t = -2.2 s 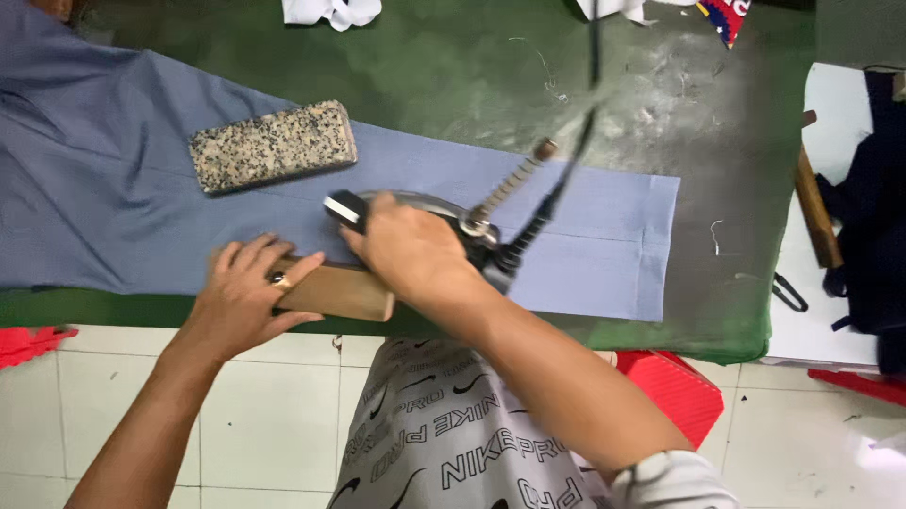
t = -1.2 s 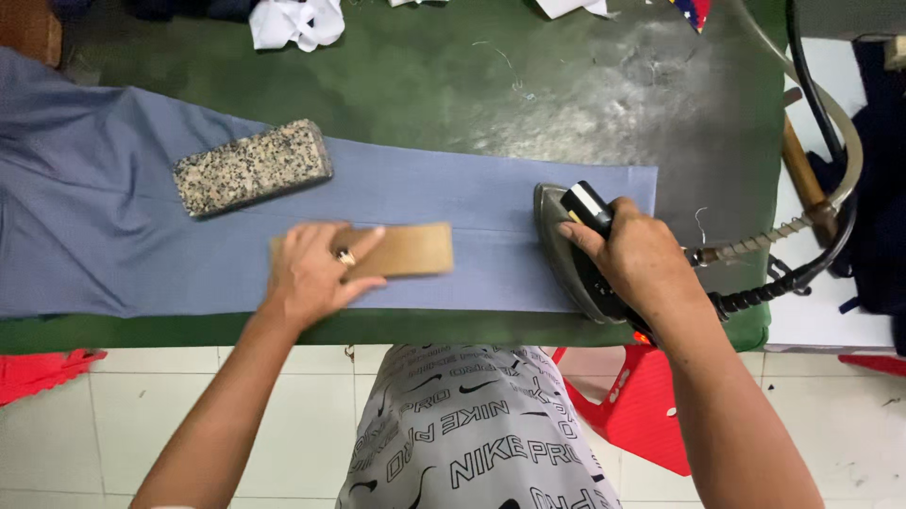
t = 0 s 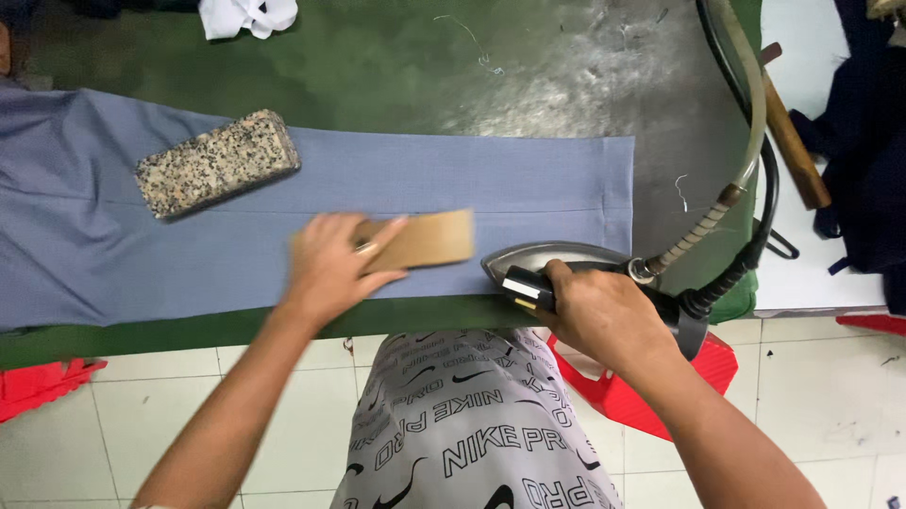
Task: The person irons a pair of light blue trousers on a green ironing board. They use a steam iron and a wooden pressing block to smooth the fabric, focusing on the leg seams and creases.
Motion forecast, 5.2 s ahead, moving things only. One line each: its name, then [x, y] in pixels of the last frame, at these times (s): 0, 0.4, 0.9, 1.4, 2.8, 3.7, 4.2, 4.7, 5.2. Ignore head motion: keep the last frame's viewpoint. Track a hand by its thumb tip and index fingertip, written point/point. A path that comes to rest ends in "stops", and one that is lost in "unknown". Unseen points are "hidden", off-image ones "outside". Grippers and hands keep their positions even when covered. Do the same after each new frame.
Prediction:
steam iron: [595, 287] [486, 280] [366, 290] [538, 265] [633, 206] [521, 289] [560, 278] [673, 293] [723, 257]
wooden pressing block: [385, 245] [264, 304] [204, 294] [331, 294] [565, 281] [325, 295] [358, 289] [500, 280] [576, 282]
left hand: [399, 274]/[405, 221] [271, 333]/[258, 271] [214, 324]/[189, 267] [354, 324]/[351, 267] [572, 315]/[590, 257] [329, 328]/[334, 271] [370, 320]/[373, 264] [510, 315]/[518, 257] [574, 316]/[588, 257]
right hand: [547, 321]/[558, 284] [441, 313]/[444, 298] [273, 336]/[315, 314] [502, 283]/[495, 284] [596, 215]/[609, 184] [438, 342]/[472, 307] [529, 296]/[530, 306] [649, 302]/[656, 273] [702, 263]/[716, 234]

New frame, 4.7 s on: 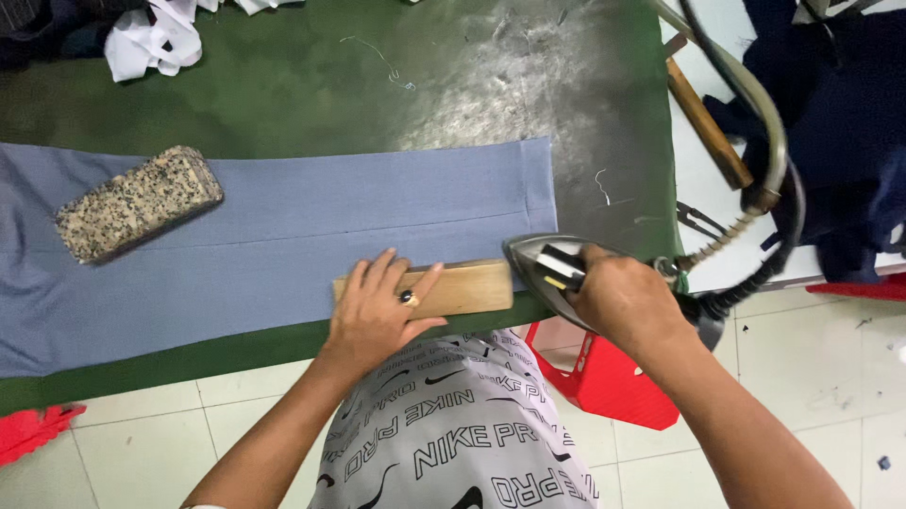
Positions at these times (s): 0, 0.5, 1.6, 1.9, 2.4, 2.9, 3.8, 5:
steam iron: [602, 286] [639, 247] [535, 192] [557, 196] [617, 204] [438, 196] [229, 215] [75, 200]
wooden pressing block: [425, 291] [492, 285] [401, 294] [383, 244] [461, 225] [320, 306] [250, 320] [250, 320]
speckled granite block: [139, 205] [139, 205] [139, 205] [139, 205] [139, 205] [139, 205] [61, 289] [58, 316]
left hand: [445, 324]/[444, 266] [508, 317]/[513, 259] [412, 329]/[413, 273] [399, 274]/[385, 231] [478, 264]/[456, 229] [326, 340]/[321, 286] [96, 316]/[44, 259] [16, 129]/outside
right hand: [579, 296]/[586, 267] [619, 254]/[632, 225] [505, 193]/[510, 162] [523, 189]/[536, 156] [596, 188]/[610, 160] [422, 199]/[423, 160] [196, 254]/[224, 218] [9, 229]/[97, 211]

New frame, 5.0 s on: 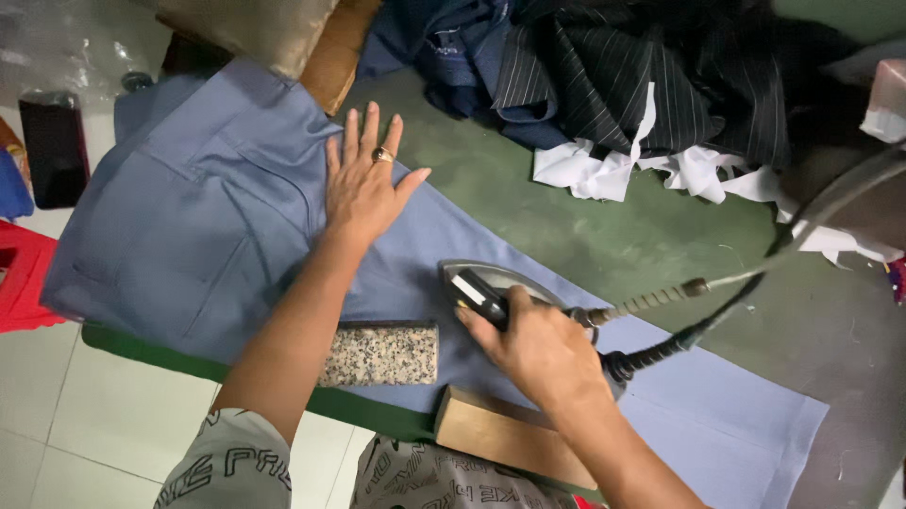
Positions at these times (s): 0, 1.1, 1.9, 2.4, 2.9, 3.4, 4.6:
steam iron: [521, 314] [495, 274] [548, 298] [615, 338] [678, 364] [558, 277] [502, 242]
left hand: [426, 173]/[396, 119] [414, 196]/[385, 159] [430, 197]/[382, 155] [432, 198]/[383, 152] [435, 199]/[383, 152] [437, 196]/[381, 147] [418, 284]/[413, 283]
right hand: [465, 316]/[510, 317] [452, 234]/[500, 257] [515, 260]/[557, 274] [564, 373]/[598, 341] [640, 400]/[678, 376] [493, 303]/[546, 286] [431, 239]/[485, 236]

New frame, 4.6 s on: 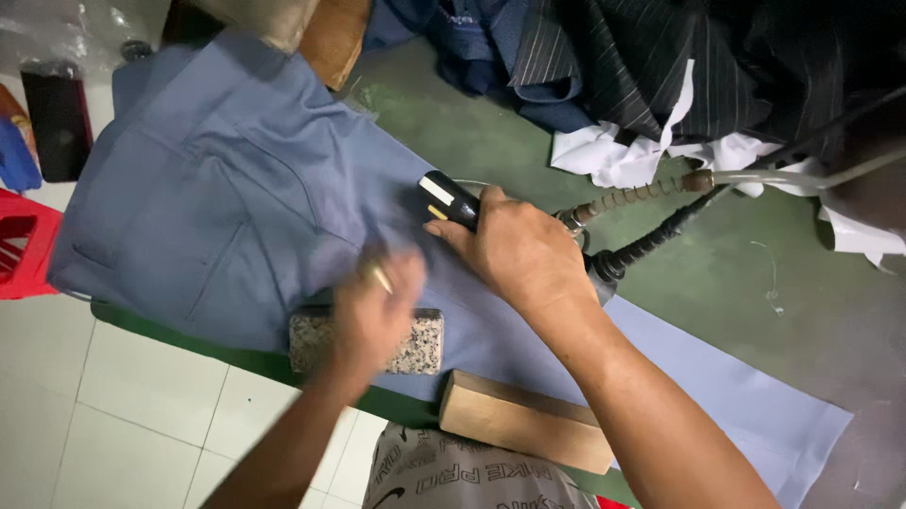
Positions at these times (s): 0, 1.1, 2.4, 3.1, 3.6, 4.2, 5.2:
steam iron: [510, 233] [572, 289] [703, 368] [769, 391] [827, 411] [642, 387] [576, 281]
wooden pressing block: [525, 423] [377, 247] [502, 261] [583, 302] [610, 298] [581, 219] [453, 176]
left hand: [419, 274]/[415, 272] [393, 247]/[374, 206] [516, 299]/[558, 281] [600, 338]/[655, 321] [628, 338]/[683, 310] [614, 272]/[622, 229] [463, 208]/[493, 150]
right hand: [434, 228]/[492, 226] [495, 274]/[543, 274] [631, 368]/[669, 363] [724, 409]/[750, 383] [786, 401]/[821, 387] [584, 427]/[596, 398] [504, 274]/[549, 275]

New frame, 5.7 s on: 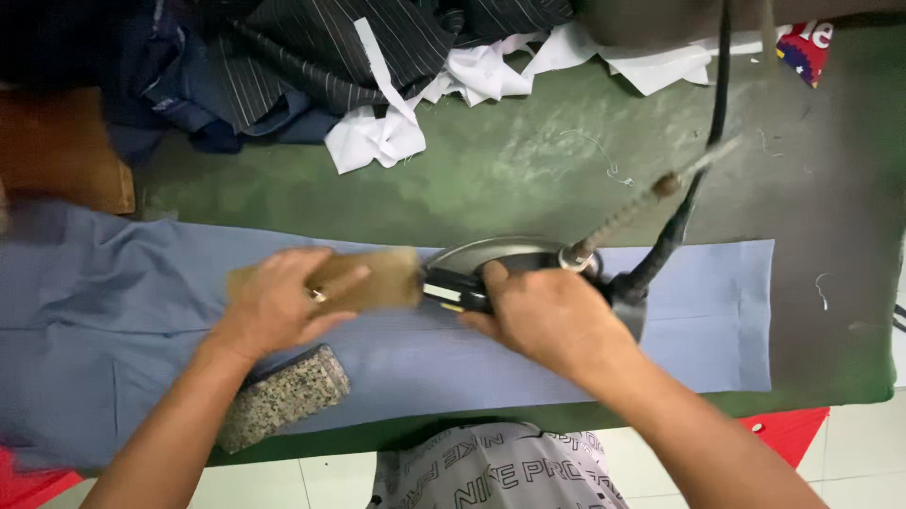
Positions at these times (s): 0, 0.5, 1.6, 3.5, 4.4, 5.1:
steam iron: [531, 283] [588, 227] [661, 138] [702, 107] stops
wooden pressing block: [328, 284] [424, 286] [393, 169] [355, 106] stops
speckled granite block: [283, 397] [283, 397] [283, 397] [283, 397] [417, 188] [484, 135]
light blue trousers: [340, 336] [340, 336] [340, 336] [541, 309] [504, 329] [489, 337]
left hand: [365, 317]/[352, 249] [460, 324]/[480, 275] [386, 215]/[422, 173] [524, 316]/[497, 275] [292, 385]/[245, 398] [277, 372]/[242, 378]
right hand: [473, 323]/[504, 294] [523, 239]/[544, 215] [719, 103]/[710, 104] unknown

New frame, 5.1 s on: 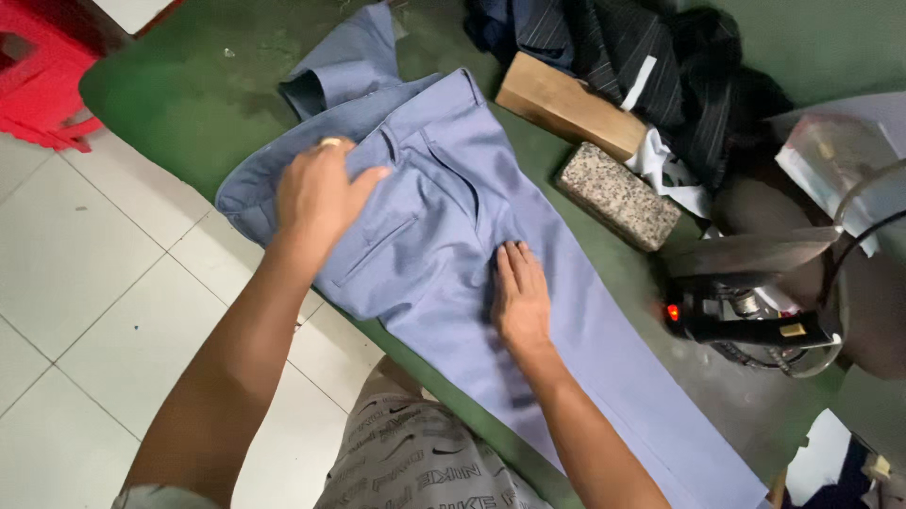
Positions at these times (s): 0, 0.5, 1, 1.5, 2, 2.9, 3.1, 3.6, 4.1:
steam iron: [746, 290] [746, 290] [746, 290] [746, 290] [746, 290] [746, 290] [746, 290] [709, 348] [631, 291]
light blue trousers: [503, 311] [523, 320] [504, 305] [507, 293] [521, 313] stops
left hand: [381, 177]/[351, 157] [407, 162]/[383, 158] [489, 127]/[459, 107] [497, 79]/[477, 83] [523, 209]/[544, 188] [566, 223]/[546, 174] [557, 222]/[547, 194] [524, 204]/[526, 186] [517, 186]/[519, 169]
right hand: [499, 272]/[500, 247] [489, 246]/[504, 212] [492, 223]/[508, 187] [490, 230]/[510, 188] [510, 234]/[521, 200] [601, 369]/[656, 352] [681, 372]/[741, 368] [710, 337]/[717, 339] [599, 247]/[620, 267]

